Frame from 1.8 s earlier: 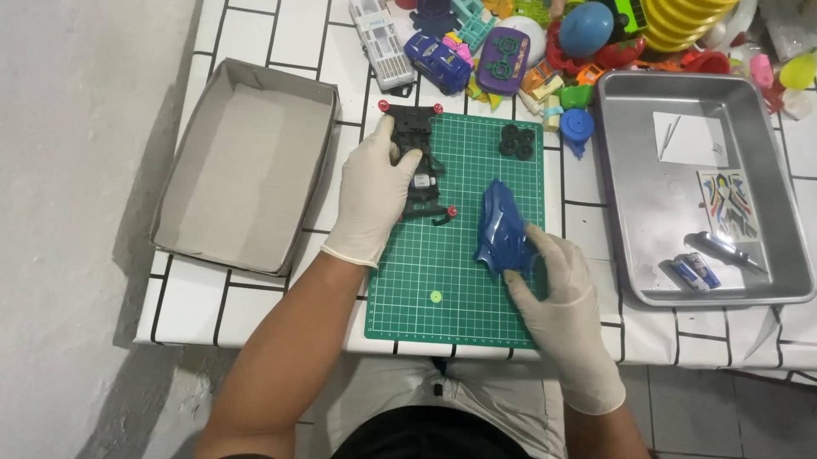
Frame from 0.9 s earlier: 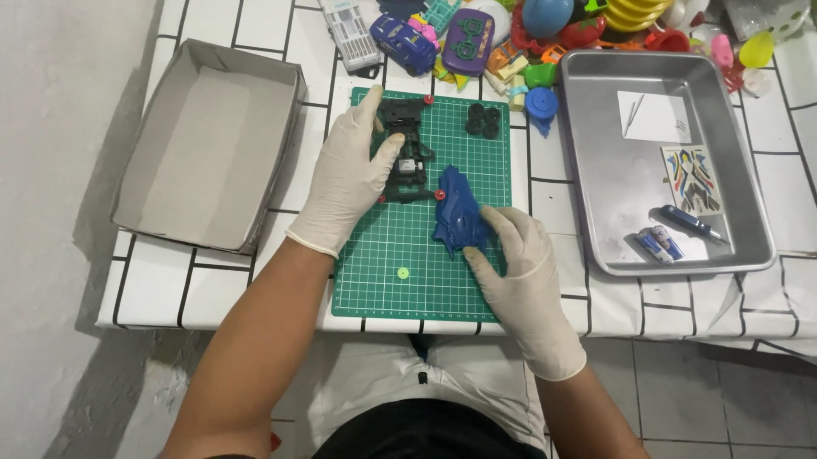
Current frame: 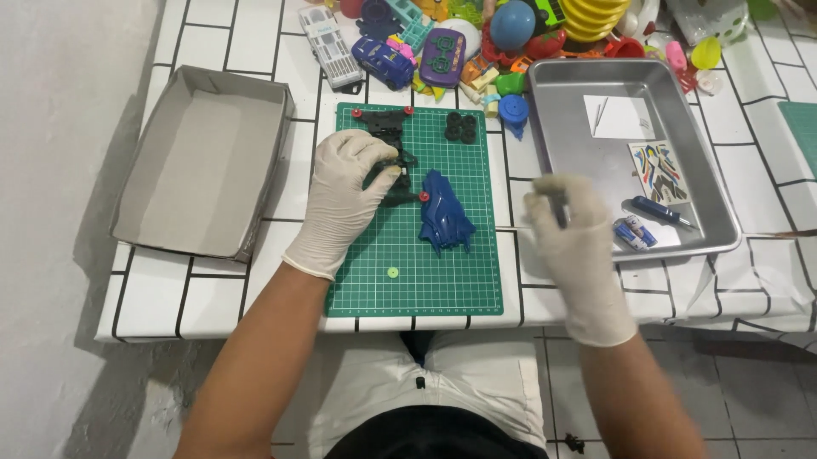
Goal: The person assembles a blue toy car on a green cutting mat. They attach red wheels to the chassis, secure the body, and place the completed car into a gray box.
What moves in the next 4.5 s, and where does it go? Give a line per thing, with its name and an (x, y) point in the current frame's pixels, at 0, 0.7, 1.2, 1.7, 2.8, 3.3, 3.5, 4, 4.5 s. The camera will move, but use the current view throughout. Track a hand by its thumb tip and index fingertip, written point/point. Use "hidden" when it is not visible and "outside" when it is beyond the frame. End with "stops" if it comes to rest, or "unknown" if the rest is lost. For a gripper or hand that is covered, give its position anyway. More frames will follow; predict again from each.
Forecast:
black toy wheel: (452, 133) hidden hidden (402, 113) (402, 118) (404, 121) (404, 124) (409, 133) (404, 123)
thin metal axle: (601, 111) hidden hidden hidden (420, 126) (421, 123) (421, 125) (425, 135) hidden
left hand: (399, 167)/(396, 157) (453, 143)/(446, 129) (438, 135)/(447, 139) (404, 121)/(417, 94) (418, 128)/(413, 96) (415, 132)/(416, 98) (416, 133)/(418, 96) (417, 140)/(425, 111) (416, 133)/(421, 98)
right hand: (524, 201)/(531, 191) (615, 110)/(628, 113) (608, 140)/(620, 137) (607, 84)/(595, 92) (436, 127)/(428, 120) (437, 124)/(429, 122) (436, 126)/(428, 124) (435, 138)/(430, 136) (426, 127)/(423, 104)

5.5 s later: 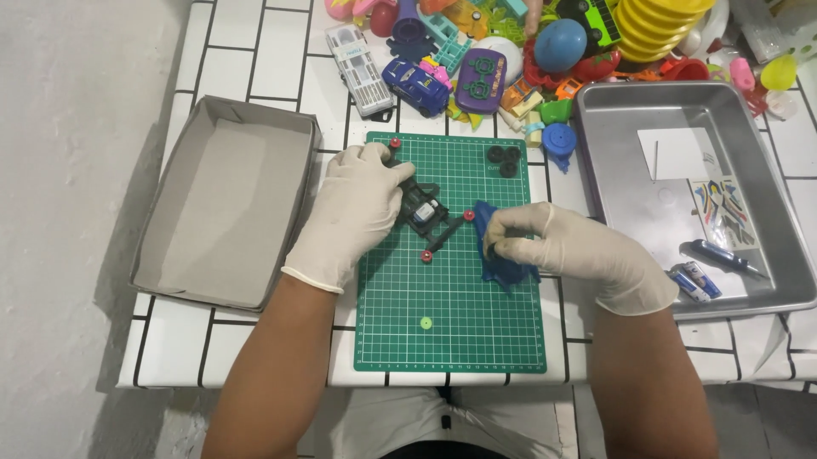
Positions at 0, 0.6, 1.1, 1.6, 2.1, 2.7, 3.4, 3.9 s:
blue toy car body shell: (503, 247) (520, 234) stops
black toy wheel: hidden (520, 204) (489, 210) (474, 244) (471, 240) (463, 224) (455, 224) (451, 226)
thin metal axle: hidden hidden hidden (464, 226) (456, 223) (453, 203) (448, 202) (448, 208)
left hand: (393, 186)/(415, 177) (427, 224)/(422, 173) (419, 236)/(423, 182) (403, 217)/(425, 167) (404, 215)/(424, 165) (412, 213)/(427, 163) (408, 218)/(425, 167) (400, 221)/(421, 165)
right hand: (494, 248)/(496, 262) (526, 199)/(510, 200) (488, 213)/(474, 201) (478, 253)/(468, 237) (475, 249)/(467, 234) (466, 227)/(465, 221) (463, 224)/(464, 219) (503, 192)/(493, 182)

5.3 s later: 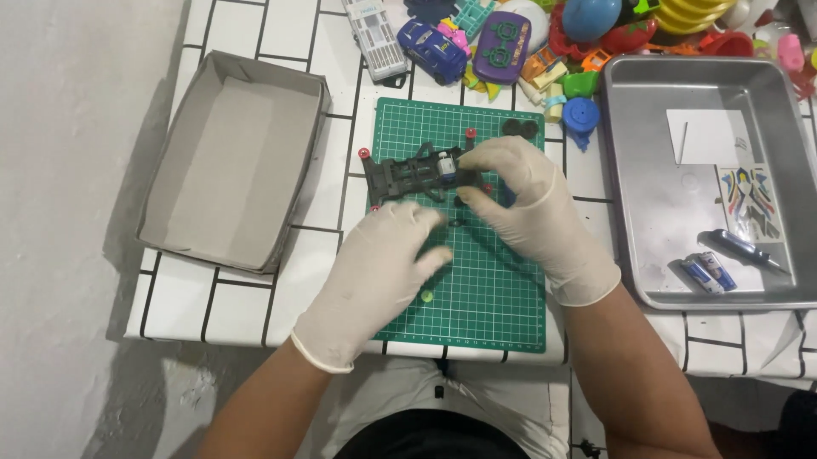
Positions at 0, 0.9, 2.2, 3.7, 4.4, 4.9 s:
black toy car chassis with red rollers: (419, 173) (422, 175) (430, 175) (426, 179) (446, 158) (462, 160)
black toy wheel: hidden (465, 201) (466, 204) (473, 186) (502, 143) (510, 140)
thin metal axle: hidden (460, 180) (457, 180) (456, 166) (467, 128) (478, 131)
small light green gear: (426, 296) hidden (449, 143) (441, 139) (443, 121) (454, 130)
left hand: (447, 252)/(442, 226) (397, 288)/(406, 300) (452, 141)/(452, 145) (433, 134)/(440, 135) (449, 124)/(440, 94) (460, 133)/(452, 105)
right hand: (459, 190)/(458, 160) (478, 210)/(475, 199) (472, 206)/(470, 197) (480, 182)/(475, 170) (492, 147)/(511, 116) (503, 144)/(516, 118)

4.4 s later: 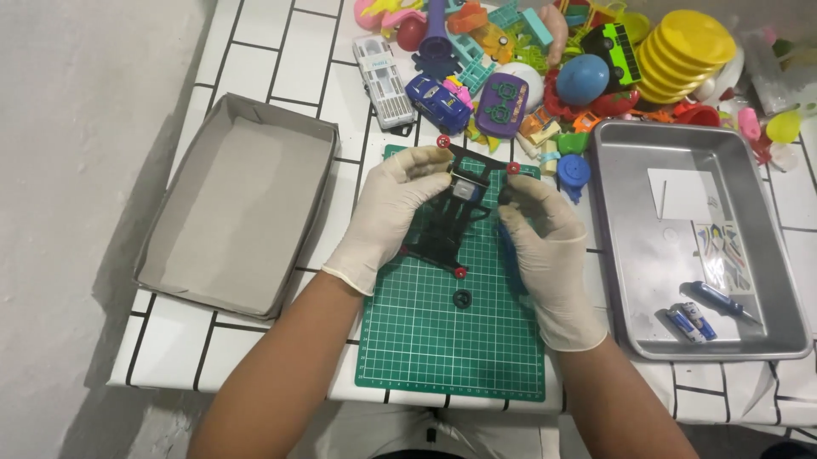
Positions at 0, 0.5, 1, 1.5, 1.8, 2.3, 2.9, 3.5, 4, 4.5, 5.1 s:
black toy car chassis with red rollers: (453, 210) (469, 214) (472, 220) (480, 220) (519, 205) (554, 187) (552, 188) (511, 209) (491, 218) (484, 217) (483, 219)
black toy wheel: (506, 199) (514, 197) (516, 202) (520, 197) (562, 182) hidden hidden (548, 182) (529, 193) (522, 194) (522, 195)
black toy wheel: (462, 298) (462, 298) (462, 298) (462, 298) (462, 298) (463, 296) (455, 287) (441, 172) (446, 174) (448, 173) (454, 182)
thin metal axle: (472, 182) (483, 187) (487, 192) (494, 190) (543, 169) hidden hidden (529, 175) (505, 185) (497, 186) (494, 188)
small light green gear: (452, 176) (463, 186) (466, 189) (472, 188) (527, 162) hidden hidden (512, 171) (484, 183) (478, 184) (475, 187)
left hand: (458, 180)/(448, 150) (468, 190)/(461, 163) (471, 196)/(466, 169) (473, 194)/(461, 150) (448, 182)/(463, 164) (468, 314)/(465, 299) (450, 305)/(452, 295) (447, 184)/(447, 151) (457, 185)/(448, 152) (453, 176)/(449, 148) (461, 190)/(457, 159)
right hand: (497, 203)/(515, 175) (509, 202)/(521, 178) (504, 208)/(515, 186) (513, 202)/(522, 184) (563, 184)/(567, 168) (600, 174)/(602, 169) (599, 171)/(599, 166) (549, 186)/(557, 171) (526, 194)/(531, 177) (518, 195)/(524, 177) (516, 198)/(521, 181)

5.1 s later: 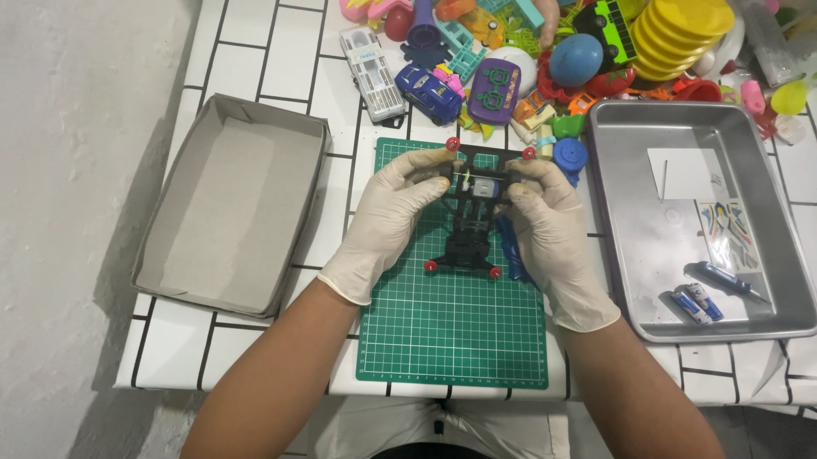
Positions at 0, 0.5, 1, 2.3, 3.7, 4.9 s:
black toy car chassis with red rollers: (476, 209) (478, 210) (476, 212) (470, 215) (469, 201) (460, 192)
black toy wheel: (514, 182) (513, 184) (510, 184) (505, 188) (514, 175) (500, 159)
black toy wheel: (446, 173) (446, 177) (446, 178) (444, 180) (452, 160) (438, 151)
thin metal axle: (485, 177) (480, 181) (477, 182) (475, 184) (482, 167) (469, 153)
small light green gear: (466, 177) (464, 181) (461, 182) (457, 186) (464, 165) (449, 155)
left hand: (452, 181)/(447, 150) (452, 185)/(447, 156) (455, 186)/(446, 160) (453, 187)/(447, 164) (473, 193)/(465, 183) (462, 185)/(456, 171)
right hand: (508, 186)/(513, 168) (507, 186)/(515, 165) (502, 187)/(510, 167) (496, 191)/(507, 169) (529, 176)/(519, 161) (524, 176)/(494, 180)

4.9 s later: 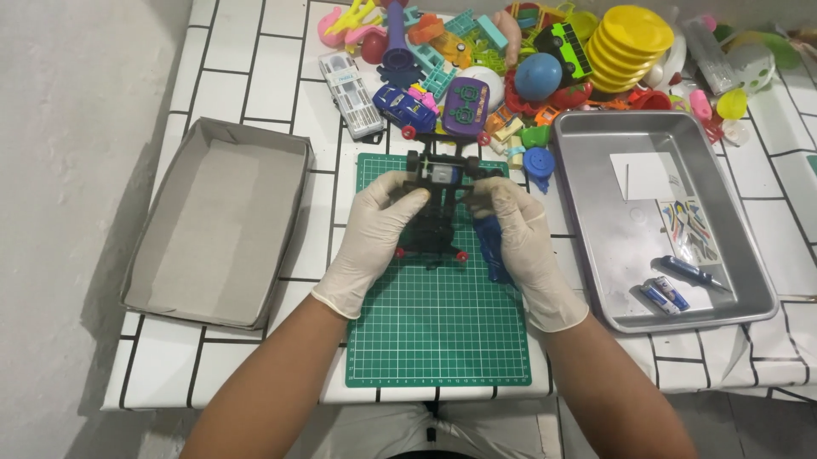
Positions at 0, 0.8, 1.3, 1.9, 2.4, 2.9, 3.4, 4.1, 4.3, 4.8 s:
black toy car chassis with red rollers: (437, 199) (418, 165) (420, 166) (442, 253) (432, 234) (409, 213) (396, 206) (391, 205) (408, 215) (424, 230)
black toy wheel: (472, 167) (422, 128) (421, 132) (403, 264) hidden hidden hidden hidden hidden hidden
black toy wheel: (414, 162) (374, 171) (374, 174) (441, 297) (436, 276) (425, 248) (416, 239) (417, 234) (433, 246) (453, 249)
black toy wheel: hidden hidden hidden hidden hidden (492, 176) (492, 176) (496, 181) (500, 187) (456, 210)
thin metal axle: (443, 163) (394, 144) (393, 148) (422, 281) (417, 266) (401, 243) (392, 236) (392, 235) (407, 244) (431, 253)
small light green gear: (425, 166) (383, 161) (383, 163) (435, 289) (427, 270) (415, 246) (406, 235) (407, 233) (422, 243) (442, 248)
left hand: (438, 193)/(432, 180) (417, 178)/(404, 149) (423, 181)/(410, 152) (421, 185)/(453, 212) (442, 222)/(436, 199) (420, 204)/(413, 173) (397, 195)/(390, 167) (390, 193)/(383, 168) (407, 203)/(395, 182) (448, 206)/(454, 172)
right hand: (495, 182)/(468, 187) (472, 198)/(489, 166) (476, 190)/(505, 159) (475, 199)/(475, 169) (528, 165)/(501, 157) (508, 192)/(495, 168) (438, 273)/(440, 263) (498, 195)/(490, 174) (498, 195)/(492, 176) (447, 221)/(458, 194)

